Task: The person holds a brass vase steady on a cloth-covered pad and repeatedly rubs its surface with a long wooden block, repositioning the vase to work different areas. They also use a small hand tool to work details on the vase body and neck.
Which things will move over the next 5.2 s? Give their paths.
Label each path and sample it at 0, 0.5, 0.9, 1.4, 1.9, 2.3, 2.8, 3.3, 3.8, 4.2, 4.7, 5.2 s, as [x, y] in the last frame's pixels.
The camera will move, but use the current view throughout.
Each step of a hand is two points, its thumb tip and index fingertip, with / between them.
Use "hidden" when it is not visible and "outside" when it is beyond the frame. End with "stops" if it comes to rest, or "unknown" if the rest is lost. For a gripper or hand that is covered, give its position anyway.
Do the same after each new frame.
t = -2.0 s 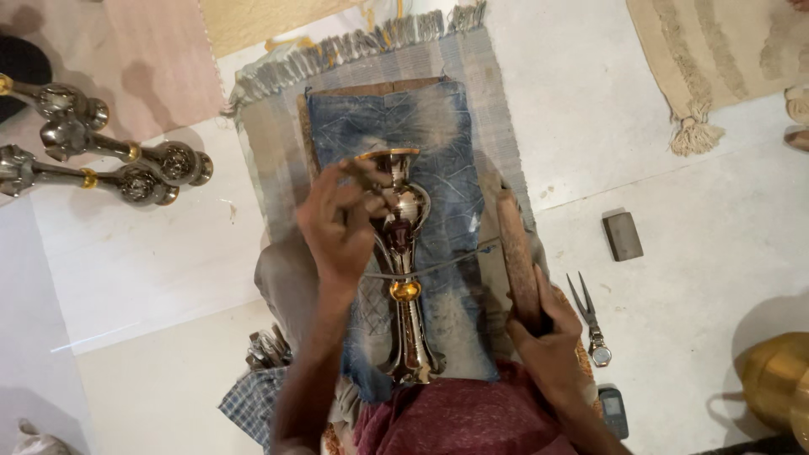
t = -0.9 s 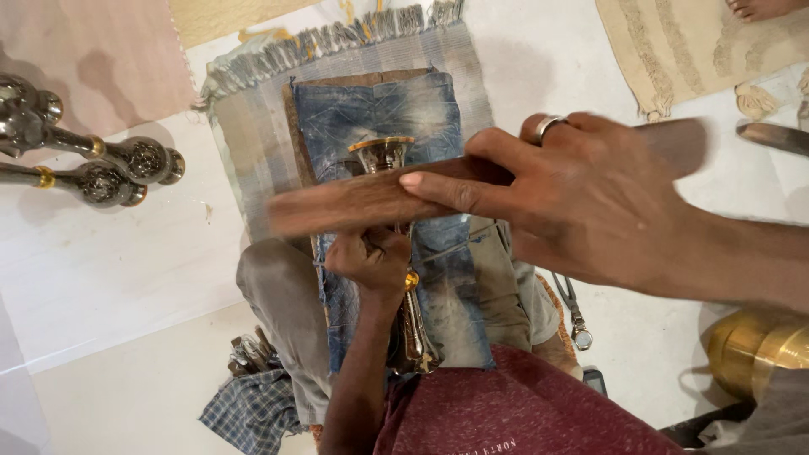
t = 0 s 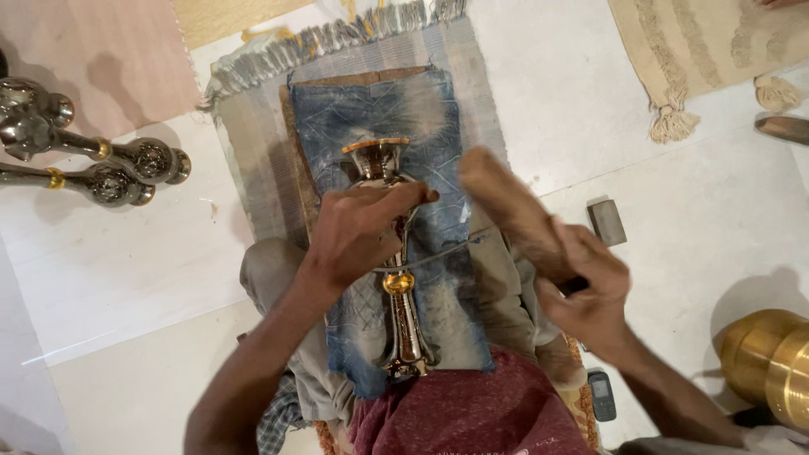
long wooden block: [535, 236] [533, 297] [511, 246] [513, 174] [531, 190] [541, 203] [535, 204] [509, 112] [501, 106] [471, 113] [459, 122] [528, 208]
small metal chisel: [418, 193] [440, 226] [377, 198] [375, 188] [373, 179] [372, 172] [394, 162] [391, 163] [374, 187] [371, 193] [391, 172] [400, 179]
left hand: [395, 207]/[426, 190] [412, 202]/[452, 219] [366, 194]/[377, 185] [377, 215]/[379, 187] [392, 223]/[389, 206] [378, 186]/[379, 168] [382, 180]/[400, 152] [377, 169]/[385, 145] [378, 201]/[360, 168] [365, 194]/[350, 178] [368, 180]/[384, 157] [399, 200]/[411, 171]
right hand: [546, 270]/[549, 223] [507, 308]/[539, 271] [504, 287]/[522, 234] [552, 192]/[476, 161] [548, 205]/[442, 192] [523, 242]/[538, 195] [544, 246]/[550, 189] [563, 144]/[495, 91] [507, 146]/[398, 106] [453, 153]/[343, 138] [506, 175]/[459, 107] [569, 249]/[547, 190]

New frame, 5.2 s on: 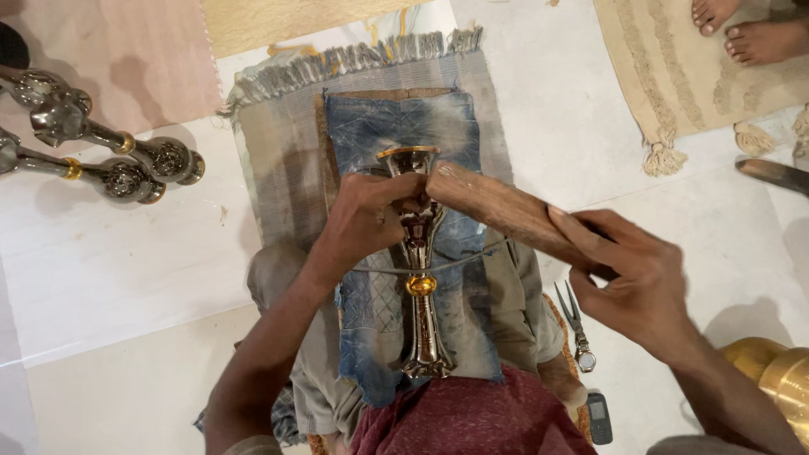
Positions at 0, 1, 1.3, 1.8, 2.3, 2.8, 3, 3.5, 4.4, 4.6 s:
long wooden block: [537, 225] [552, 279] [524, 239] [511, 157] [542, 163] [526, 187] [522, 203] [541, 272] [508, 281] [543, 252]
small metal chisel: [417, 191] [434, 205] [417, 201] [387, 201] hidden hidden hidden [437, 219] [428, 209] [424, 209]
left hand: [413, 211]/[429, 184] [422, 212]/[442, 194] [416, 216]/[438, 188] [379, 209]/[389, 188] [372, 211]/[381, 197] [379, 206]/[395, 195] [383, 220]/[400, 197] [419, 224]/[441, 211] [408, 204]/[430, 199] [403, 213]/[424, 197]
right hand: [574, 267]/[558, 208] [541, 306]/[563, 264] [563, 267]/[556, 229] [549, 189]/[455, 139] [558, 190]/[454, 157] [537, 193]/[492, 156] [540, 224]/[509, 188] [543, 294]/[564, 260] [505, 309]/[521, 265] [540, 274]/[550, 236]

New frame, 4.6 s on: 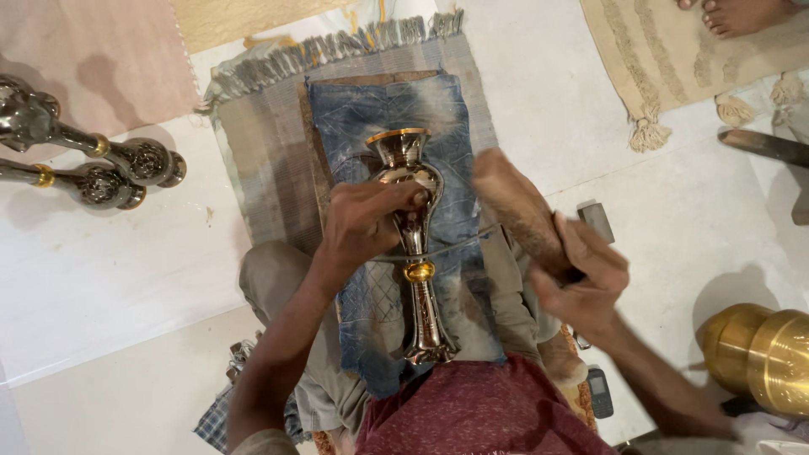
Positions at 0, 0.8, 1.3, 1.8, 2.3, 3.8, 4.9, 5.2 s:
long wooden block: [537, 233] [460, 197] [455, 181] [459, 193] [507, 226] [455, 381] [462, 320] [471, 339]
small metal chisel: [416, 197] hidden hidden hidden hidden [235, 299] [287, 268] [367, 207]
left hand: [395, 202]/[415, 184] [367, 221]/[371, 213] [365, 209]/[366, 196] [363, 215]/[375, 193] [385, 224]/[400, 197] [252, 284]/[231, 279] [305, 266]/[290, 256] [378, 209]/[371, 190]
right hand: [535, 255]/[543, 215] [513, 214]/[419, 183] [506, 204]/[451, 158] [521, 214]/[472, 180] [546, 249]/[530, 217] [485, 384]/[479, 352] [460, 344]/[459, 328] [465, 357]/[472, 329]

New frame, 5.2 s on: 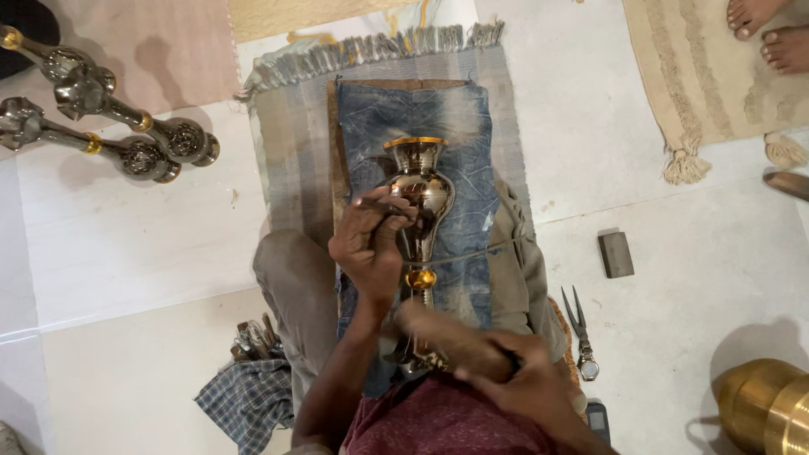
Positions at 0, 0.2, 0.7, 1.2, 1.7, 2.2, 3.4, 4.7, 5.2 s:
long wooden block: [470, 351] [544, 346] [462, 242] [493, 246] [499, 234] [518, 277] [487, 224] [521, 270] [508, 248]
small metal chisel: [382, 207] [393, 220] [395, 236] [416, 235] [438, 234] [462, 233] hidden [451, 210] [437, 200]
left hand: [393, 210]/[388, 191] [390, 213]/[395, 195] [400, 231]/[401, 216] [423, 229]/[411, 212] [417, 231]/[433, 217] [439, 217]/[478, 228] [378, 211]/[372, 204] [418, 207]/[459, 204] [415, 213]/[452, 201]
right hand: [462, 368]/[473, 342] [477, 330]/[491, 316] [499, 281]/[501, 227] [507, 255]/[445, 235] [543, 275]/[535, 234] [505, 323]/[537, 280] [533, 228]/[482, 210] [506, 307]/[528, 271] [529, 297]/[544, 241]

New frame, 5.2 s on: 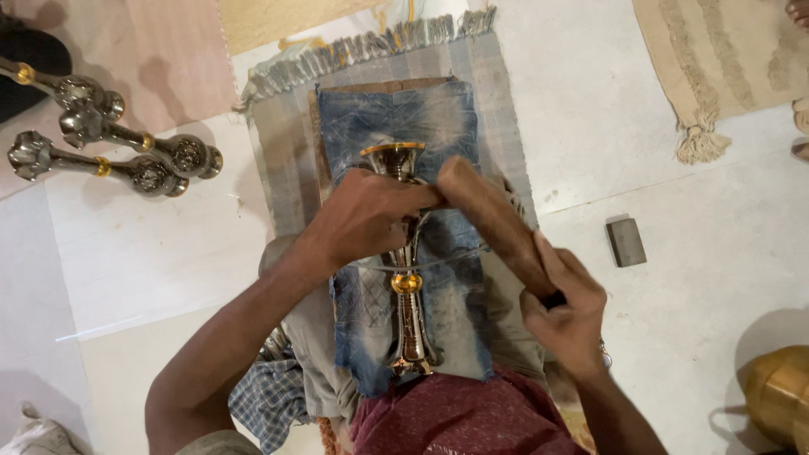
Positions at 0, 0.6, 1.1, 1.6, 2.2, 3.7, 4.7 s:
long wooden block: [509, 243] [509, 210] [503, 205] [495, 209] [436, 218] [550, 273] [557, 264]
small metal chisel: [430, 200] [406, 190] [400, 201] [394, 213] hidden [462, 228] [465, 214]
left hand: [409, 213]/[444, 199] [405, 223]/[419, 195] [399, 221]/[410, 208] [390, 216]/[402, 207] [403, 225]/[404, 216] [437, 210]/[468, 218] [443, 203]/[463, 204]
right hand: [534, 291]/[544, 234] [554, 257]/[537, 193] [557, 236]/[499, 188] [540, 254]/[514, 184] [500, 235]/[439, 199] [534, 292]/[549, 263] [556, 300]/[571, 267]

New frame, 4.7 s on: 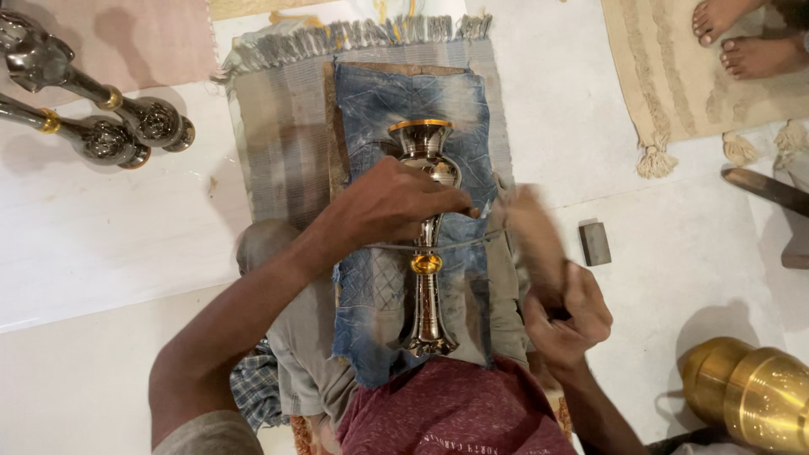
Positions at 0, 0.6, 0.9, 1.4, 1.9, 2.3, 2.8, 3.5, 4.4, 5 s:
long wooden block: [542, 259] [511, 202] [506, 188] [494, 190] [459, 201] [426, 236] [482, 222] [487, 249] [480, 266] [525, 260]
small metal chisel: [460, 207] hidden hidden hidden hidden hidden hidden [410, 200] [446, 215] [448, 208]
left hand: [438, 196]/[460, 198] [408, 207]/[425, 201] [398, 229]/[402, 206] [378, 210]/[376, 199] [382, 222]/[378, 200] [422, 221]/[405, 205] [403, 228]/[401, 215] [410, 212]/[441, 212] [409, 197]/[454, 207] [413, 198]/[452, 200]
right hand: [538, 294]/[559, 261] [551, 229]/[532, 185] [521, 215]/[438, 182] [535, 202]/[460, 171] [514, 233]/[481, 182] [478, 221]/[444, 216] [509, 234]/[480, 215] [506, 287]/[539, 249] [474, 308]/[500, 257] [516, 291]/[548, 254]

